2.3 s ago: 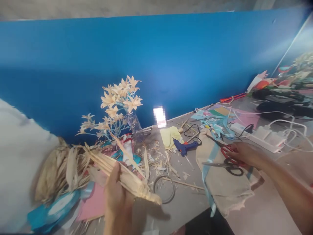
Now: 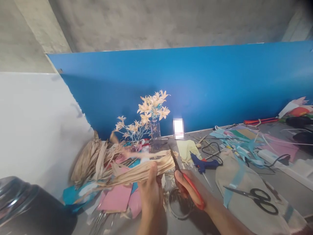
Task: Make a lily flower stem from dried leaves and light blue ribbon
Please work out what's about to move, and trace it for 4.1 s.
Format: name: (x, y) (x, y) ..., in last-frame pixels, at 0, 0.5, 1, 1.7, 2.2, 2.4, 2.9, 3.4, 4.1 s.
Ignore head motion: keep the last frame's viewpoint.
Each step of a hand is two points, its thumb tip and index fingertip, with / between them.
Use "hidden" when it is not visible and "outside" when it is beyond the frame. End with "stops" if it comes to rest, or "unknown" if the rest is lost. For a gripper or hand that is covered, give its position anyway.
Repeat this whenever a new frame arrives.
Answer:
red-handled scissors: (185, 180) (182, 179) (182, 169) (182, 159) (172, 160) (179, 150) (199, 176) (180, 195) (171, 203)
bundle of dried corn husks: (143, 171) (138, 166) (137, 159) (132, 163) (118, 160) (109, 158) (141, 148) (138, 136) (141, 127)
left hand: (156, 162)/(150, 158) (153, 168)/(150, 165) (156, 157)/(154, 162) (145, 159)/(141, 166) (140, 167)/(138, 172) (161, 181)/(158, 185) (163, 161)/(158, 166) (168, 156)/(163, 159) (168, 148)/(161, 152)

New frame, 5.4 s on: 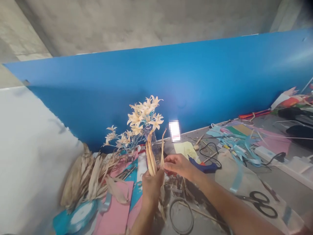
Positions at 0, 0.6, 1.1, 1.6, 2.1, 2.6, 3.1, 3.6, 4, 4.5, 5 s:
bundle of dried corn husks: (152, 160) (153, 164) (163, 165) (157, 164) (157, 185) stops
single dried corn husk leaf: (162, 153) (169, 160) (175, 162) (176, 166) (171, 170) (175, 171) (175, 174) (178, 177) (178, 176) (176, 177) (172, 175)
left hand: (165, 167)/(163, 172) (166, 167)/(165, 173) (176, 173)/(174, 178) (157, 166)/(151, 160) (166, 157)/(169, 161) (171, 161)/(173, 167) (169, 163)/(172, 169) (173, 164)/(176, 170) (175, 165)/(178, 171) (171, 162)/(174, 167) (162, 161)/(166, 164)
right hand: (163, 164)/(165, 168) (170, 160)/(171, 170) (175, 155)/(176, 164) (176, 154)/(178, 162) (173, 160)/(172, 168) (173, 157)/(176, 165) (175, 155)/(178, 166) (175, 155)/(179, 165) (175, 154)/(179, 164) (178, 150)/(175, 162) (170, 162)/(174, 170)

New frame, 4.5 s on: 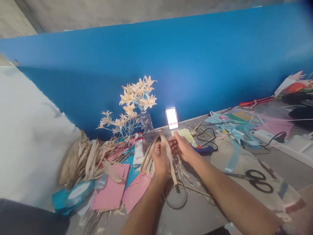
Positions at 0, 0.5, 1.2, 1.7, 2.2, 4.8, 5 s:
single dried corn husk leaf: (169, 157) (165, 156) (164, 152) (152, 150) (158, 143) (167, 147) (171, 155)
left hand: (164, 143)/(167, 148) (156, 143)/(160, 146) (156, 140)/(158, 145) unknown
right hand: (172, 131)/(169, 144) (164, 142)/(168, 151) (165, 139)/(169, 149) (155, 153)/(160, 158) (164, 144)/(164, 150) (162, 144)/(168, 149) (166, 154)/(169, 155)

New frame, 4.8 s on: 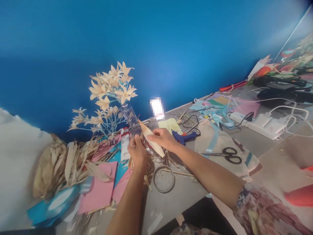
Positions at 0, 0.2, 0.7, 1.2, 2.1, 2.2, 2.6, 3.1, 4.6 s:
single dried corn husk leaf: (152, 140) (157, 147) (158, 138) (154, 135) (149, 135) (150, 135) (145, 137) (147, 141) (144, 139)
thin wooden stick: hidden hidden hidden hidden (220, 81) (192, 96) (147, 135) (142, 144) (174, 126)
left hand: (138, 135)/(142, 140) (150, 138)/(154, 135) (151, 137)/(153, 135) (149, 137)/(150, 138) (146, 135)/(146, 140) (146, 134)/(146, 140) (139, 139)/(140, 145) (139, 143)/(142, 148) (133, 142)/(137, 151)
right hand: (147, 138)/(153, 142) (152, 147)/(155, 147) (179, 118)/(180, 118) (196, 121)/(196, 120) (214, 92)/(209, 102) (196, 110)/(194, 122) (156, 145)/(159, 149) (148, 148)/(153, 154) (172, 118)/(171, 132)

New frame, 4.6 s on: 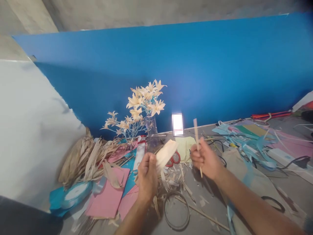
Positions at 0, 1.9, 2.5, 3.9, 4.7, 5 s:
single dried corn husk leaf: (165, 154) (181, 166) (183, 165) (176, 162) (180, 187) (179, 185)
thin wooden stick: (198, 148) (170, 158) (174, 157) (189, 151) (186, 157) (185, 156)
left hand: (154, 155)/(155, 165) (170, 162)/(168, 174) (172, 164)/(171, 174) (169, 160)/(169, 170) (175, 164)/(174, 177) (172, 162)/(177, 172)
right hand: (198, 138)/(194, 153) (175, 162)/(175, 172) (175, 166)/(183, 177) (186, 156)/(184, 163) (176, 177)/(178, 179) (176, 175)/(178, 177)

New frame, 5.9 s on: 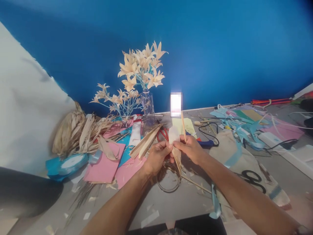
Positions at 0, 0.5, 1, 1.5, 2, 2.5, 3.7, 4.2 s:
single dried corn husk leaf: (176, 147) (177, 143) (182, 139) (174, 149) (174, 148) (174, 148) (177, 156) (178, 159)
thin wooden stick: (184, 131) (184, 131) (193, 126) (183, 134) (187, 131) (186, 133) (183, 134) (184, 134)
left hand: (174, 146)/(172, 154) (179, 150)/(175, 159) (170, 144)/(171, 150) (170, 154)/(168, 156) (172, 159)/(173, 159) (168, 154)/(171, 155) (172, 158)/(172, 158) (171, 161)/(173, 162)
right hand: (172, 143)/(174, 148) (173, 142)/(176, 145) (178, 135)/(181, 140) (172, 146)/(176, 151) (174, 148)/(170, 154) (172, 149)/(170, 155) (172, 152)/(171, 155) (173, 155)/(169, 157)

